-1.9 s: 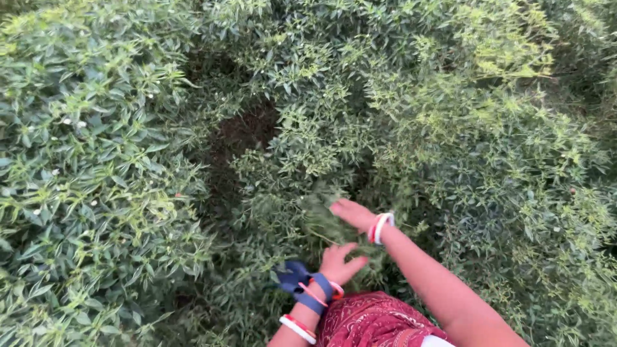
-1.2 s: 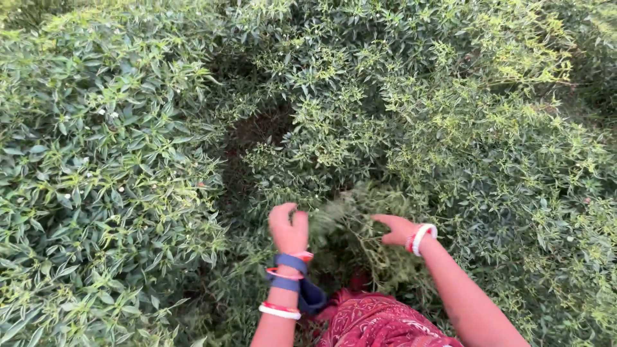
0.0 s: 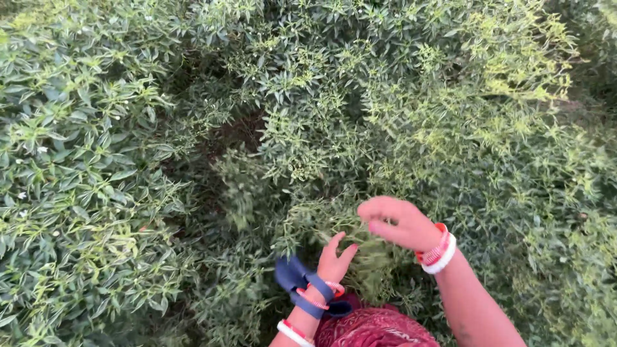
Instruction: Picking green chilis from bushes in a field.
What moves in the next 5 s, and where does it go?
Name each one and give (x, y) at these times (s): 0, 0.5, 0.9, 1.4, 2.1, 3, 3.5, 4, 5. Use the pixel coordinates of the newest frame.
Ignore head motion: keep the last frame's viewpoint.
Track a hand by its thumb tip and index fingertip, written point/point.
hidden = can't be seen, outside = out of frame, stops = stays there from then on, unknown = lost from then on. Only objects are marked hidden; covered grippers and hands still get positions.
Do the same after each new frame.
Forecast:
blue cloth bag: (292, 276) (296, 285) (298, 278) (356, 281) (337, 241) (295, 244) (272, 250) stops
left hand: (353, 248)/(340, 232) (335, 247)/(331, 243) (332, 241)/(328, 238) (337, 195)/(333, 187) (381, 124)/(384, 118) (424, 185)/(421, 174) (377, 183)/(378, 181) (354, 182)/(360, 180) (359, 173)/(365, 168)
right hand: (372, 230)/(362, 218) (345, 151)/(345, 129) (349, 216)/(340, 204) (362, 208)/(358, 195) (442, 119)/(456, 97) (418, 197)/(420, 190) (491, 147)/(523, 130) (414, 193)/(409, 176) unknown

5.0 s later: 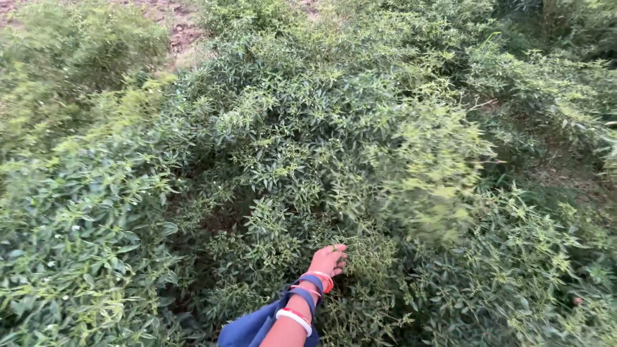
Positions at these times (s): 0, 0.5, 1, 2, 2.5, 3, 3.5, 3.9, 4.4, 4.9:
blue cloth bag: (249, 330) (248, 317) (276, 294) (244, 328) (220, 315) (240, 339) (234, 335) (225, 316) (199, 276) (246, 212)
left hand: (338, 252)/(344, 247) (332, 247)/(338, 242) (330, 248)/(336, 244) (354, 305)/(360, 300) (269, 217)/(246, 209) (330, 297)/(326, 298) (321, 296)/(319, 297) (306, 285)/(302, 286) (271, 233)/(272, 231) (277, 135)/(279, 135)

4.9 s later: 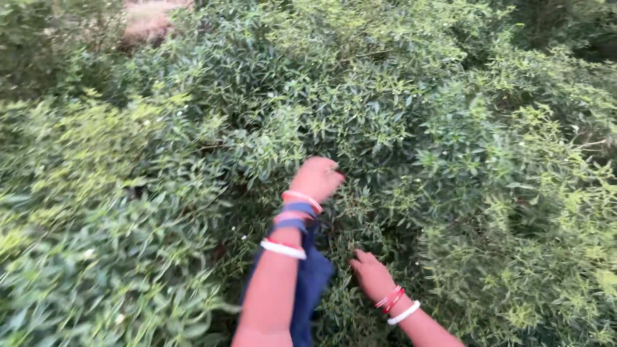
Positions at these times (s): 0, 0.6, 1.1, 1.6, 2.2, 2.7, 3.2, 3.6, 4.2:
blue cloth bag: (308, 284) (287, 230) (291, 231) (290, 233) (294, 244) (300, 258) (296, 257) (297, 248) (305, 258)
left hand: (340, 174)/(336, 170) (295, 145)/(277, 142) (288, 145)/(287, 138) (295, 165)/(295, 153) (304, 167)/(306, 167) (308, 175)/(306, 179) (301, 173)/(299, 170) (292, 165)/(293, 167) (301, 186)/(300, 185)
right hand: (358, 272)/(350, 259) (356, 270)/(351, 262) (339, 216)/(341, 204) (302, 148)/(304, 137) (309, 161)/(310, 160) (309, 178)/(309, 181) (305, 198)/(301, 201) (300, 231)/(296, 230) (317, 253)/(313, 249)

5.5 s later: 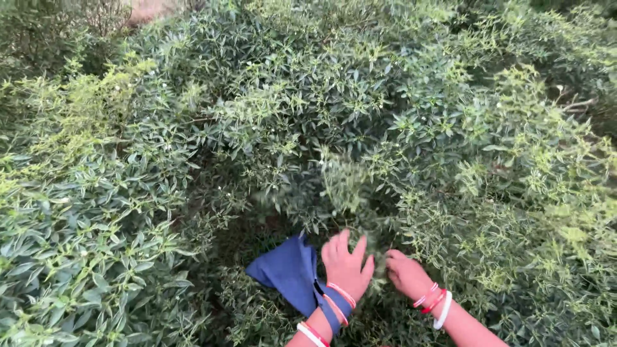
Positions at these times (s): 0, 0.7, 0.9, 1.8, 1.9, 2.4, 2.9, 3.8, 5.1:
blue cloth bag: (287, 271) (278, 258) (275, 259) (268, 258) (270, 256) (257, 245) (257, 241) (274, 233) (278, 260)
left hand: (370, 258)/(365, 238) (334, 238)/(335, 231) (333, 240)/(333, 236) (333, 249)/(332, 243) (329, 241)/(328, 236) (317, 203)/(316, 208) (311, 182)/(313, 181) (282, 173)/(285, 173) (354, 252)/(354, 247)
right hand: (390, 272)/(383, 265) (374, 280)/(370, 278) (337, 213)/(337, 212) (326, 184)/(327, 188) (325, 179)/(324, 184) (322, 209)/(315, 201) (295, 236)/(289, 231) (273, 249)/(276, 219) (356, 231)/(352, 225)

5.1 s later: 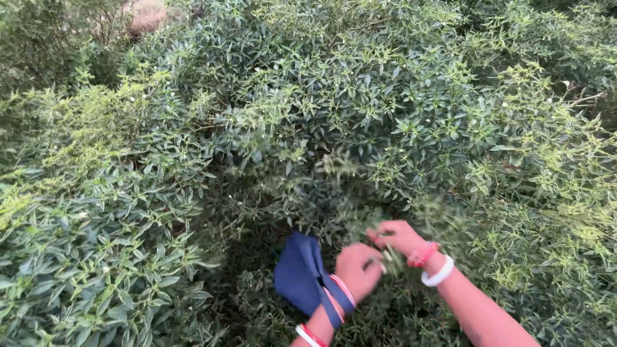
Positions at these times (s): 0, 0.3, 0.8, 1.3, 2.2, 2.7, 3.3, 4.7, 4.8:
blue cloth bag: (300, 273) (310, 279) (291, 278) (296, 276) (319, 286) (307, 277) (311, 280) (332, 310) (332, 304)
left hand: (378, 263)/(377, 258) (393, 289)/(394, 284) (333, 251)/(328, 242) (367, 251)/(359, 233) (390, 238)/(391, 226) (396, 255)/(392, 259) (388, 256)/(389, 251) (431, 289)/(425, 269) (426, 281)/(423, 268)
right hand: (376, 240)/(371, 234) (390, 255)/(384, 247) (376, 283)/(368, 265) (387, 214)/(381, 206) (379, 252)/(379, 226) (402, 288)/(391, 269) (492, 265)/(489, 246) (464, 314)/(456, 287) (480, 311)/(475, 281)

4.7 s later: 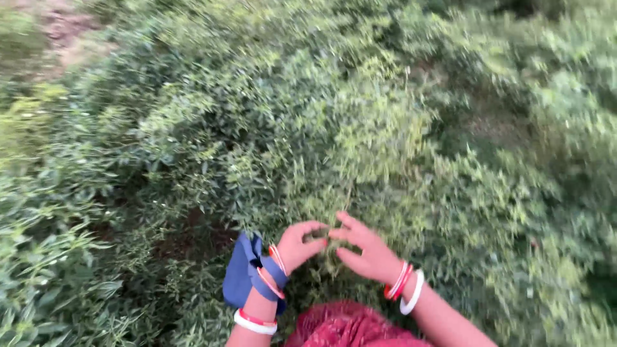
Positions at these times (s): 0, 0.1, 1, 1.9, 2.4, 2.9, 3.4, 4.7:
blue cloth bag: (240, 275) (240, 269) (230, 264) (240, 259) (238, 260) (239, 262) (241, 259) (254, 251)
left hand: (325, 241)/(323, 226) (321, 235)/(321, 226) (307, 211)/(300, 192) (323, 194)/(321, 190) (321, 194)/(323, 188) (327, 221)/(323, 199) (328, 221)/(327, 217) (349, 193)/(344, 176)
right hand: (342, 250)/(334, 230) (351, 244)/(345, 220) (348, 211)/(352, 195) (349, 221)/(360, 198) (345, 226)/(335, 212) (389, 210)/(391, 191) (363, 199)/(365, 177) (351, 230)/(345, 215)

